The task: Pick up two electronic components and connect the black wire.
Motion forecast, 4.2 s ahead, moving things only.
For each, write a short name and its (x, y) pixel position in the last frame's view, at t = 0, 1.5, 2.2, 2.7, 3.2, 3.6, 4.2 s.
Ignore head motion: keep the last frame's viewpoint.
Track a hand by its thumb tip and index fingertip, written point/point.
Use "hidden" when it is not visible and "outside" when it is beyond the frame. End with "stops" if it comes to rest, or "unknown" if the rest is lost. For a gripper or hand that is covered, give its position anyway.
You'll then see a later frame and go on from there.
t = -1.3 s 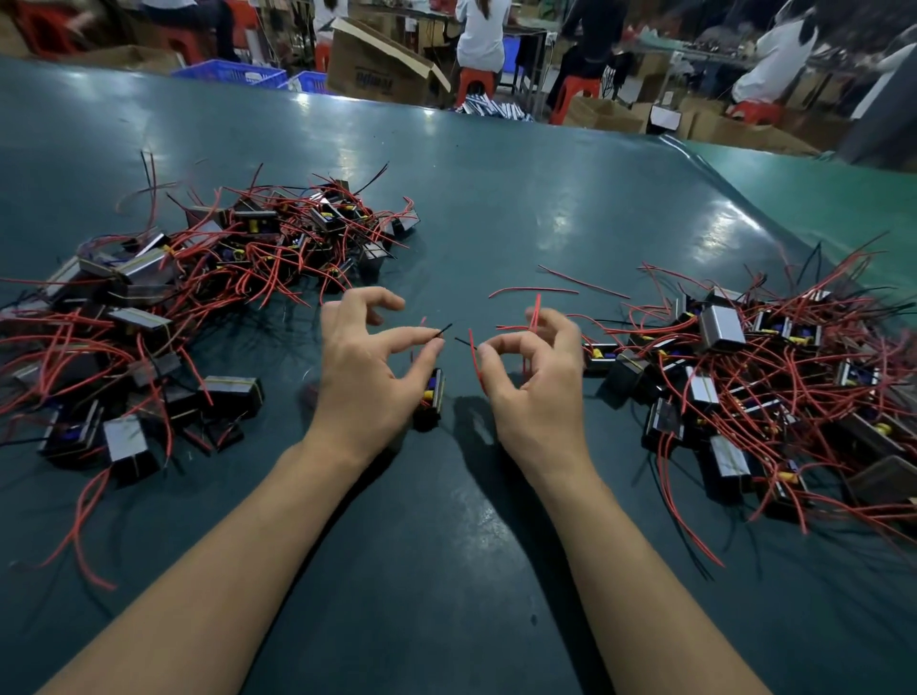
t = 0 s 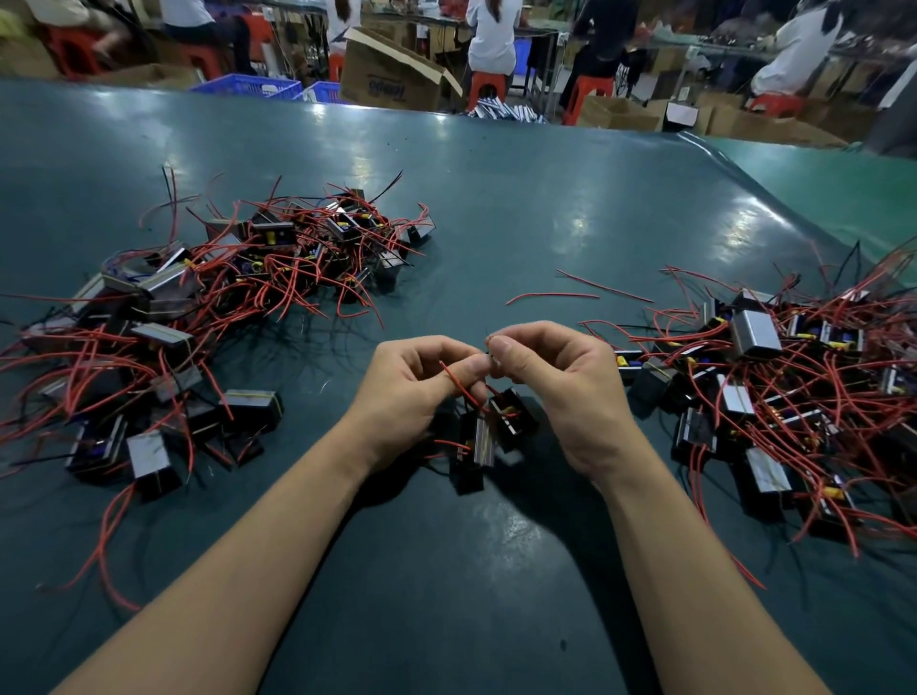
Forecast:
black module with red and black wires: (477, 437) (467, 433) (453, 433) (459, 433) (458, 439) (457, 449) (463, 446)
black module with red and black wires: (510, 416) (501, 421) (483, 415) (488, 415) (488, 416) stops
left hand: (487, 361)/(492, 366) (479, 368)/(484, 370) (469, 366)/(468, 376) (475, 364)/(478, 372) (475, 375)/(472, 385) (480, 378)/(484, 386) (482, 374)/(487, 369)
right hand: (491, 343)/(492, 343) (495, 348)/(496, 357) (524, 354)/(522, 349) (492, 357)/(493, 357) (495, 357)/(491, 357) (496, 363)/(496, 377) (495, 358)/(507, 380)

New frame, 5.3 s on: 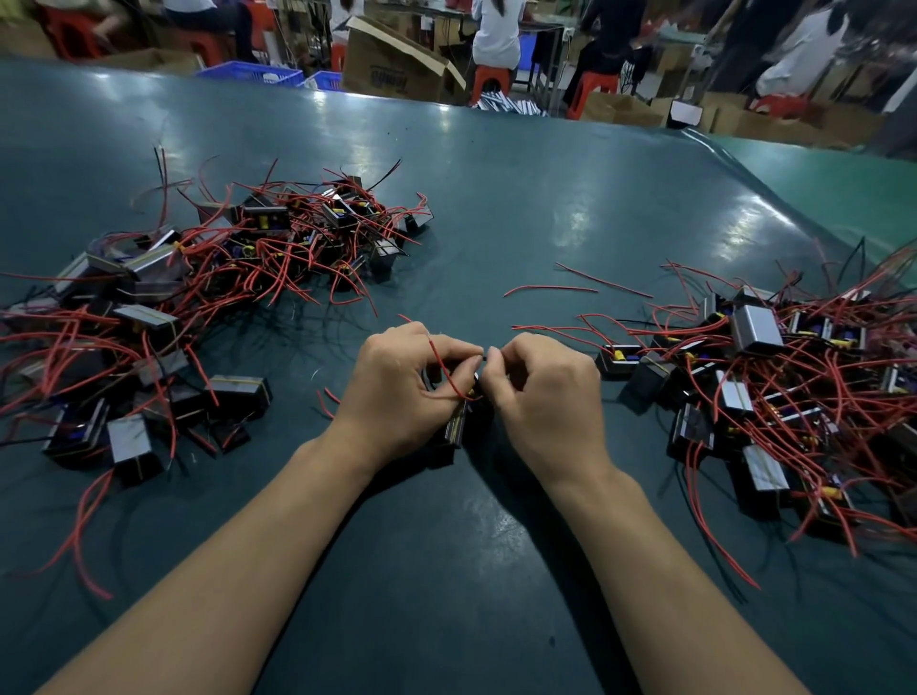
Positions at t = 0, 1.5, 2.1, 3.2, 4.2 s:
black module with red and black wires: (454, 426) (456, 435) (454, 415) (467, 399) (476, 395)
black module with red and black wires: (480, 401) (499, 426) (500, 414) (498, 417) (513, 423)
left hand: (476, 358)/(482, 348) (450, 344)/(459, 356) (434, 323)/(440, 314) (475, 336)/(478, 331) (482, 350)/(483, 340)
right hand: (493, 349)/(507, 376) (485, 362)/(483, 345) (509, 351)/(515, 339) (480, 348)/(483, 345) (501, 323)/(499, 330)

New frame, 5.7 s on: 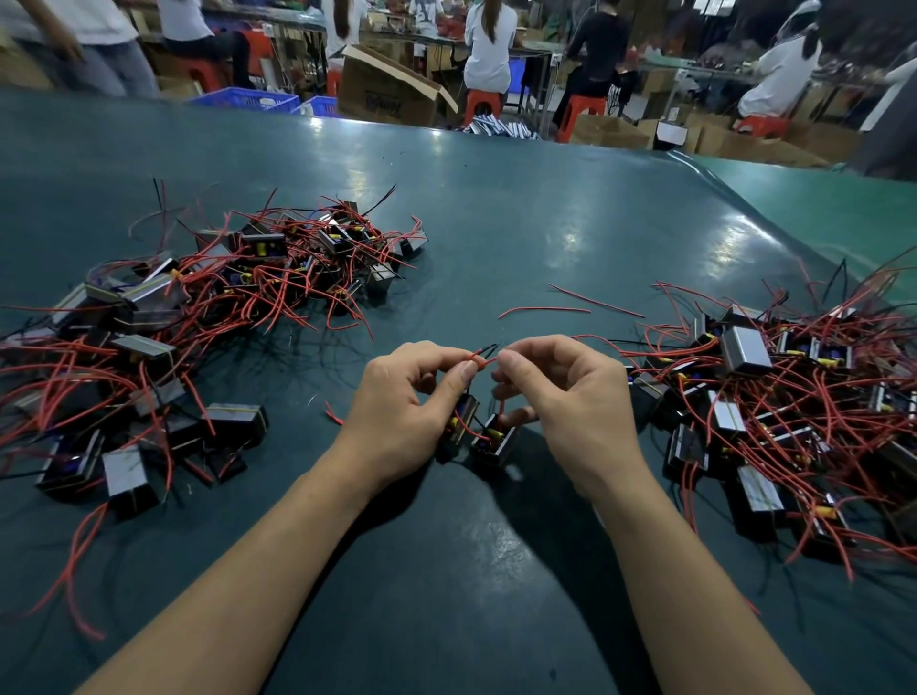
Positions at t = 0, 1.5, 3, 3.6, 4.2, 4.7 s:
black module with red and black wires: (493, 438) (493, 445) (481, 484) (472, 497) hidden hidden
left hand: (471, 365)/(484, 360) (476, 377)/(485, 377) (484, 395)/(493, 395) (484, 402)/(485, 401) (330, 329)/(365, 324) (406, 360)/(410, 368)
right hand: (501, 359)/(503, 357) (485, 362)/(501, 387) (497, 390)/(507, 394) (507, 394)/(526, 417) (443, 455)/(422, 411) (650, 458)/(629, 432)

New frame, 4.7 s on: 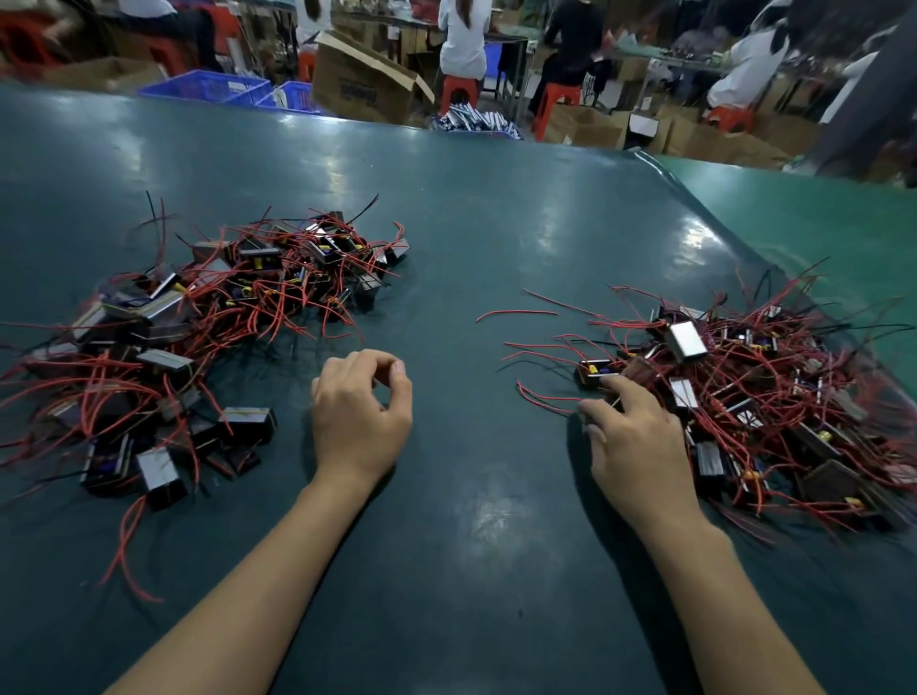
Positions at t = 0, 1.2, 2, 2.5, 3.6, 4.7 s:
black module with red and black wires: hidden hidden (421, 394) (445, 424) (597, 375) (520, 411)
black module with red and black wires: hidden hidden (413, 361) (455, 393) (455, 393) (429, 401)
black module with red and black wires: hidden hidden (403, 332) (457, 370) (375, 373) hidden
left hand: (396, 367)/(399, 374) (348, 317)/(321, 295) (426, 401)/(407, 396) (388, 317)/(399, 346) (394, 373)/(368, 365) (411, 364)/(377, 346)
right hand: (603, 444)/(586, 423) (489, 429)/(491, 420) (482, 430)/(489, 389) (459, 446)/(460, 419) (595, 396)/(598, 390) (545, 443)/(518, 409)

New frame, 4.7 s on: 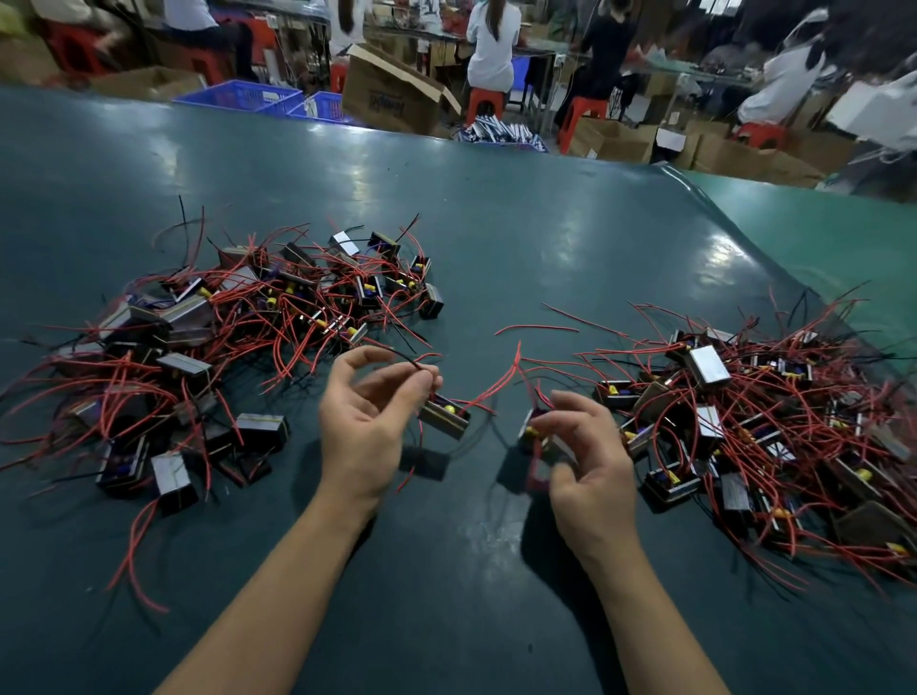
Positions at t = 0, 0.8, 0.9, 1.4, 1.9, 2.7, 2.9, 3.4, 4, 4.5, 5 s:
black module with red and black wires: (537, 430) (531, 496) (530, 495) (491, 481) (482, 482) (484, 472) (481, 478) (479, 477) (478, 469) stops
black module with red and black wires: (444, 416) (443, 506) (441, 506) (427, 512) hidden hidden hidden hidden hidden hidden hidden
left hand: (428, 377)/(394, 358) (482, 435)/(477, 439) (481, 432)/(479, 436) (477, 430)/(470, 413) (479, 438)/(473, 441) (501, 427)/(501, 423) (501, 436)/(507, 421) (494, 444)/(495, 444) (495, 445)/(496, 439) (488, 437)/(489, 436) (490, 437)/(492, 431)
right hand: (562, 465)/(536, 428) (526, 435)/(525, 429) (530, 435)/(530, 413) (520, 444)/(527, 410) (530, 435)/(538, 424) (514, 430)/(518, 424) (522, 423)/(516, 425) (505, 448)/(516, 459) (514, 431)/(518, 461) (520, 425)/(515, 446) (513, 435)/(516, 436)

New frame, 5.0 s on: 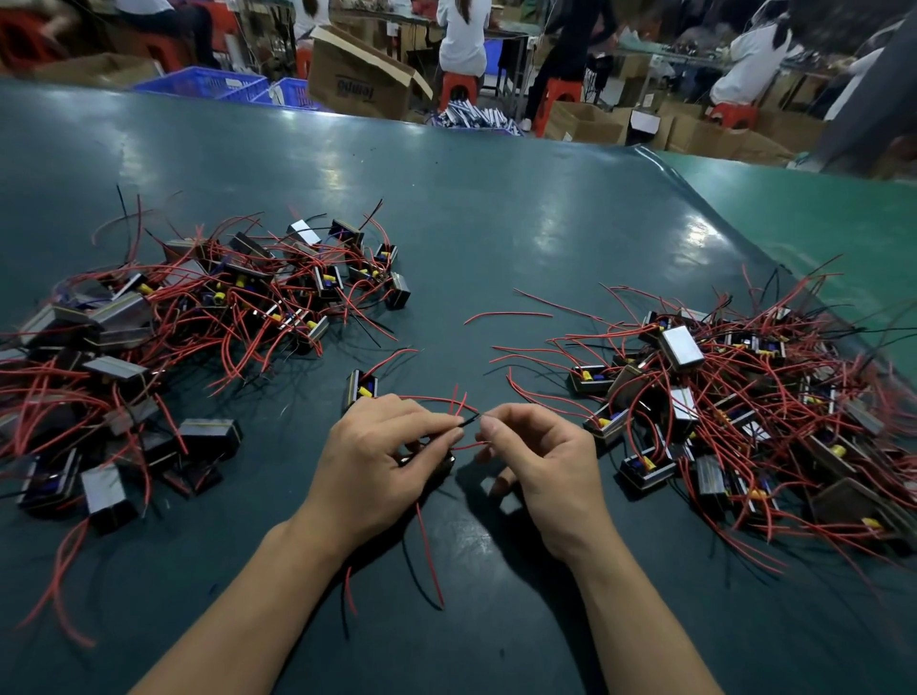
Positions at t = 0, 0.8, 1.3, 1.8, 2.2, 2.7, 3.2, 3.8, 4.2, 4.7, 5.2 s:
black module with red and black wires: (437, 461) (439, 463) (424, 455) (424, 459) (435, 460) (436, 463) (418, 461) (426, 462) (431, 463) (437, 464) (447, 461)
left hand: (455, 430)/(457, 423) (454, 426)/(456, 427) (455, 440)/(461, 434) (460, 434)/(462, 434) (455, 430)/(460, 428) (454, 428)/(459, 422) (456, 440)/(458, 437) (451, 447)/(456, 445) (451, 449)/(456, 449) (449, 422)/(455, 420) (459, 426)/(464, 420)
right hand: (479, 426)/(481, 427) (474, 430)/(472, 434) (478, 426)/(474, 422) (480, 422)/(478, 427) (476, 426)/(477, 428) (477, 424)/(479, 422) (484, 422)/(482, 421) (476, 422)/(466, 403) (477, 422)/(474, 435) (484, 407)/(483, 406) (481, 411)/(479, 418)

